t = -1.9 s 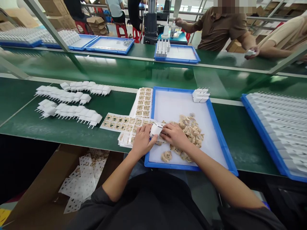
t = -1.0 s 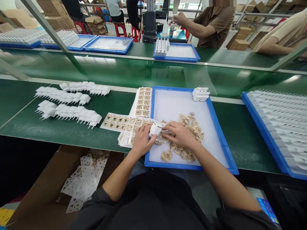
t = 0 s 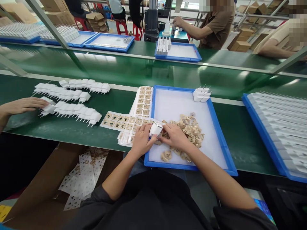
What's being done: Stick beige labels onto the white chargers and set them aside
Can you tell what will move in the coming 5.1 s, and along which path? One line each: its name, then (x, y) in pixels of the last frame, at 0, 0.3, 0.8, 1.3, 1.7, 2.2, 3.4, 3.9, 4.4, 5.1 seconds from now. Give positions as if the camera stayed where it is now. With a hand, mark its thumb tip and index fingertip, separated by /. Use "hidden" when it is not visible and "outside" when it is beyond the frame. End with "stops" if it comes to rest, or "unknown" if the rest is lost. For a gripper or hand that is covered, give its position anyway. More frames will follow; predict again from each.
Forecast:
white charger: (156, 129) (156, 129) (157, 136) (157, 135) (157, 136) (157, 136) (157, 136) (149, 132) (148, 135) (158, 144)
beige label: hidden hidden hidden hidden hidden hidden hidden (163, 136) (166, 139) (165, 147)
left hand: (154, 133)/(153, 128) (154, 133)/(154, 128) (155, 141)/(157, 135) (155, 140)/(157, 134) (155, 140)/(157, 134) (155, 140)/(157, 134) (155, 140)/(157, 133) (146, 135)/(160, 129) (146, 138)/(160, 136) (163, 152)/(161, 138)
right hand: (159, 137)/(162, 133) (161, 135)/(163, 133) (162, 136)/(164, 137) (162, 135)/(164, 138) (166, 130)/(167, 133) (166, 131)/(165, 132) (170, 123)/(165, 120) (166, 141)/(161, 136) (170, 138)/(168, 137) (168, 148)/(167, 151)

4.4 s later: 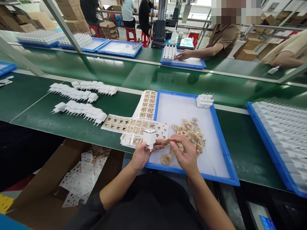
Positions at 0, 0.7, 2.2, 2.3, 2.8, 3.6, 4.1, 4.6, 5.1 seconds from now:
white charger: (150, 137) (159, 146) (162, 147) (162, 148) (162, 148) (162, 147) (163, 146) (162, 147) (146, 139)
beige label: (166, 142) (165, 149) (164, 149) (164, 149) (164, 148) (163, 149) (164, 150) (163, 149) (179, 135)
left hand: (147, 140)/(161, 139) (163, 154)/(162, 141) (163, 153)/(162, 143) (162, 153)/(162, 143) (162, 153)/(162, 143) (162, 153)/(160, 144) (162, 150)/(161, 147) (163, 154)/(160, 145) (146, 144)/(143, 135)
right hand: (171, 142)/(169, 140) (168, 151)/(167, 153) (170, 144)/(170, 148) (170, 144)/(169, 148) (169, 144)/(169, 147) (170, 143)/(172, 140) (166, 145)/(165, 143) (168, 145)/(167, 140) (179, 139)/(179, 133)

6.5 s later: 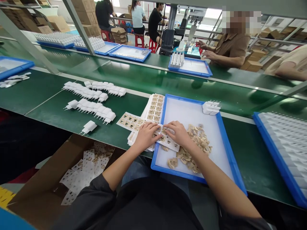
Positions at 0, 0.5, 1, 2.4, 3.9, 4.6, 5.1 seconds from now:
white charger: hidden hidden hidden hidden (177, 143) (176, 150) (176, 150)
bunch of white chargers: (211, 108) (211, 108) (211, 108) (215, 110) (179, 113) stops
beige label: hidden hidden hidden (191, 142) (181, 156) (182, 151) (178, 151)
left hand: (161, 135)/(161, 127) (160, 135)/(161, 128) (160, 135)/(160, 129) (211, 115)/(218, 105) (173, 140)/(175, 138) (181, 159)/(180, 146) (180, 159)/(181, 146)
right hand: (166, 130)/(163, 127) (164, 131)/(160, 127) (164, 129)/(162, 130) (196, 142)/(192, 144) (185, 154)/(186, 155) (188, 150)/(188, 151) (184, 149)/(184, 150)

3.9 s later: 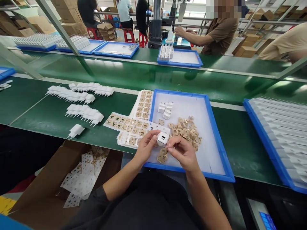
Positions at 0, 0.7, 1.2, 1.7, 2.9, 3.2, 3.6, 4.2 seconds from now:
white charger: (163, 138) (161, 143) (161, 144) (162, 144) (161, 143) (161, 143) (163, 145) (163, 146)
left hand: (157, 135)/(161, 133) (167, 153)/(166, 140) (167, 153)/(167, 141) (167, 153)/(167, 141) (166, 152)/(162, 142) (166, 152)/(163, 142) (168, 154)/(166, 144) (168, 155)/(166, 145)
right hand: (168, 148)/(169, 149) (173, 144)/(173, 144) (170, 143)/(170, 144) (169, 143)/(169, 144) (167, 145)/(165, 142) (167, 144)/(166, 142) (169, 147)/(169, 143) (168, 145)/(168, 144)

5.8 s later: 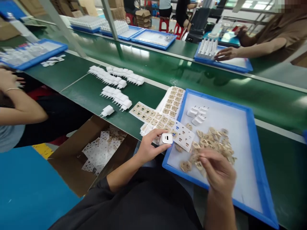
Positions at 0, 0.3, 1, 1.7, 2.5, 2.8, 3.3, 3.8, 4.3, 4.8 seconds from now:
white charger: (166, 139) (119, 118) (109, 114) stops
white charger: (198, 120) (198, 120) (198, 120) (198, 120) (198, 120) (198, 120) (198, 120) (199, 131) (195, 152) (196, 156)
beige label: hidden hidden hidden hidden hidden hidden (195, 159) (203, 158) (200, 167) (200, 159)
left hand: (169, 144)/(167, 132) (125, 118)/(122, 112) (159, 127)/(162, 123) (171, 136)/(176, 130) (171, 137)/(174, 132) (170, 137)/(174, 132) (188, 130)/(196, 124) (201, 137)/(201, 128) (198, 162)/(200, 148) (199, 167)/(202, 152)
right hand: (199, 158)/(201, 156) (216, 152)/(219, 150) (191, 143)/(187, 136) (178, 135)/(173, 132) (176, 136)/(173, 134) (178, 135)/(176, 136) (200, 158)/(199, 160) (209, 159)/(207, 159) (209, 166)/(208, 166) (208, 158)/(207, 158)

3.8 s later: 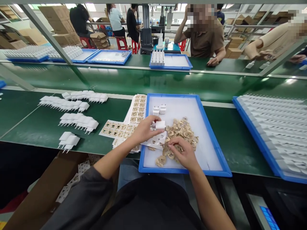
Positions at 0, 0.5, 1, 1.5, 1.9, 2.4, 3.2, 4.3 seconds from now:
white charger: (160, 125) (159, 144) (160, 147) (159, 146) (159, 146) (158, 145) (156, 145) (87, 148)
beige label: (166, 146) (161, 155) (163, 149) (162, 147) (161, 148) (160, 148) (158, 150) hidden
left hand: (162, 130)/(161, 122) (162, 152)/(162, 139) (163, 155)/(163, 142) (163, 155)/(163, 142) (164, 155)/(163, 142) (163, 155)/(160, 143) (163, 154)/(159, 146) (109, 140)/(106, 131)
right hand: (170, 145)/(169, 146) (167, 151)/(167, 151) (167, 144)/(168, 145) (166, 145)/(167, 145) (164, 145)/(166, 145) (167, 142)/(168, 140) (163, 146)/(162, 144) (183, 136)/(184, 132)

